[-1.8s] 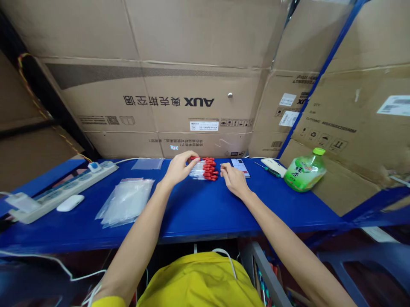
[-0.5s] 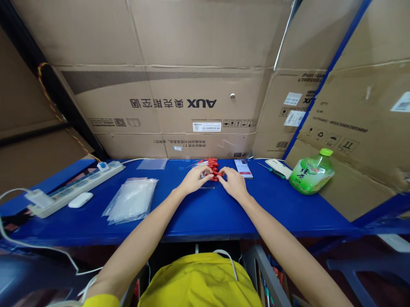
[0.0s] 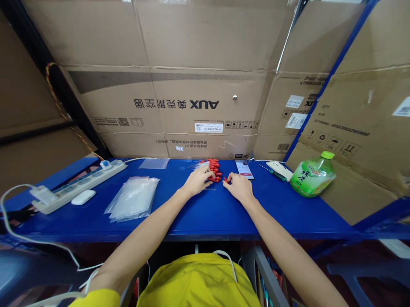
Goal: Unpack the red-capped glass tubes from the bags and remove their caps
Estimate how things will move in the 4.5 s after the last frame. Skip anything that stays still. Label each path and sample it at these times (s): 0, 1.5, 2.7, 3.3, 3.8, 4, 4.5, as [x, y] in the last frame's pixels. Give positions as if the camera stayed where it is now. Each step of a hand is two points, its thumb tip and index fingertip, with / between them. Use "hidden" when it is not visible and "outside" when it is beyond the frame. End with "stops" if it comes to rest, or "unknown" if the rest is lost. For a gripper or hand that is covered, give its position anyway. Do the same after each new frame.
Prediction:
clear glass tube: hidden hidden hidden [197, 156] [203, 166] [204, 171] [204, 177]
small red cap: hidden hidden hidden [204, 152] [197, 159] stops
left hand: [212, 182]/[215, 180] [213, 171]/[209, 177] [217, 167]/[207, 176] [206, 155]/[206, 155] [200, 162]/[198, 161] stops
right hand: [224, 182]/[228, 182] [218, 176]/[216, 177] [221, 173]/[220, 176] [228, 173]/[223, 172] [208, 175]/[205, 173] [207, 175]/[203, 172] [208, 173]/[207, 174]

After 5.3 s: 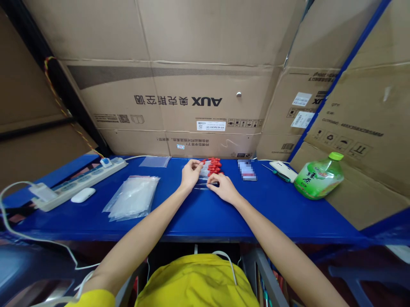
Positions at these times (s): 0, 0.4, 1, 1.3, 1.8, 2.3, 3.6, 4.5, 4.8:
small red cap: [202, 163] [208, 167] [232, 174] [229, 178] [229, 178] [229, 178] hidden hidden hidden
left hand: [203, 163]/[201, 164] [210, 169]/[209, 168] [218, 180]/[220, 179] [218, 181]/[221, 177] [219, 181]/[221, 178] [218, 174]/[217, 172] [215, 171]/[217, 171] [212, 164]/[204, 177] [212, 162]/[204, 176]
right hand: [208, 186]/[207, 185] [208, 186]/[208, 184] [231, 176]/[230, 174] [228, 179]/[229, 179] [229, 178]/[230, 179] [227, 178]/[229, 178] [216, 175]/[213, 172] [218, 175]/[216, 176] [218, 174]/[217, 176]

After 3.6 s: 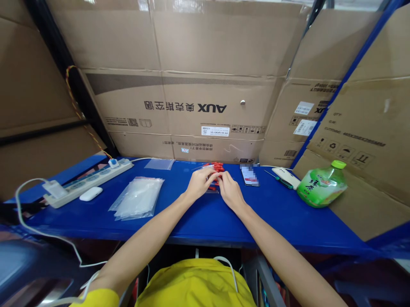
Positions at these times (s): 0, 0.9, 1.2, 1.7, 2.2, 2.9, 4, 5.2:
clear glass tube: [210, 177] [210, 173] [209, 173] [210, 170] [212, 173] hidden [219, 181] [220, 176]
small red cap: [218, 174] [218, 171] [218, 171] [217, 169] [219, 171] hidden [225, 178] [226, 178]
left hand: [219, 175]/[220, 175] [216, 168]/[208, 180] [216, 165]/[208, 179] [214, 163]/[206, 176] [217, 169]/[210, 179] [216, 181]/[217, 185] [227, 184]/[221, 191] [223, 173]/[209, 182]
right hand: [219, 179]/[216, 176] [221, 179]/[219, 180] [221, 178]/[220, 180] [223, 177]/[220, 179] [221, 177]/[220, 176] [218, 177]/[221, 180] [229, 174]/[230, 187] [239, 168]/[234, 181]

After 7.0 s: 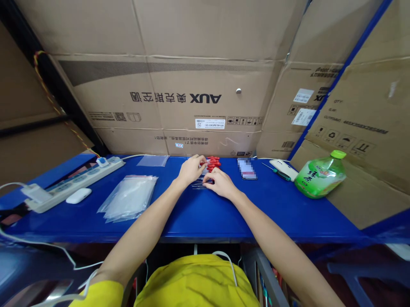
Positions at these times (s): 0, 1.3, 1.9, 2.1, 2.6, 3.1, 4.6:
clear glass tube: [199, 182] [198, 200] stops
red-capped glass tube: hidden hidden [208, 171] [209, 161] [210, 158] [215, 165] [220, 170]
small red cap: [207, 162] [234, 164] [232, 177] hidden hidden hidden hidden
left hand: [206, 164]/[206, 165] [210, 187]/[211, 185] [213, 176]/[213, 173] [214, 166]/[214, 162] [213, 157]/[207, 158] [220, 164]/[211, 175] [225, 171]/[212, 181]
right hand: [205, 184]/[205, 184] [232, 167]/[233, 166] [230, 170]/[229, 172] [223, 165]/[222, 168] [218, 164]/[220, 150] [219, 164]/[219, 168] [229, 153]/[223, 169]

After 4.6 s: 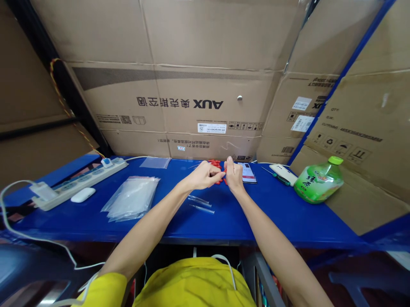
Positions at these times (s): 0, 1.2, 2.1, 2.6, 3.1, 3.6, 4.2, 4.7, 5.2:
left hand: [225, 174]/[212, 183] [225, 175]/[210, 182] [217, 170]/[215, 173] [219, 173]/[218, 175] [218, 173]/[219, 177] [223, 178]/[218, 183] [220, 186]/[224, 180] [220, 170]/[220, 178] [221, 176]/[226, 179]
right hand: [230, 157]/[224, 172] [231, 156]/[224, 171] [223, 165]/[221, 169] [219, 165]/[221, 170] [220, 165]/[223, 172] [221, 170]/[223, 177] [226, 165]/[225, 172] stops

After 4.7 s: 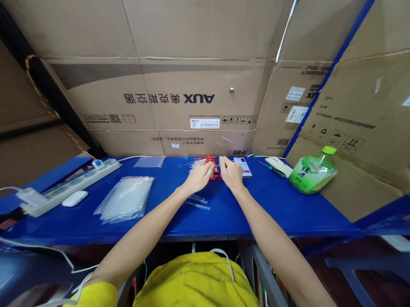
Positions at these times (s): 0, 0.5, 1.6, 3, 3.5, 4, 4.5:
left hand: [214, 166]/[215, 174] [215, 172]/[221, 175] [221, 172]/[219, 179] [216, 165]/[207, 175] [214, 171]/[215, 176] stops

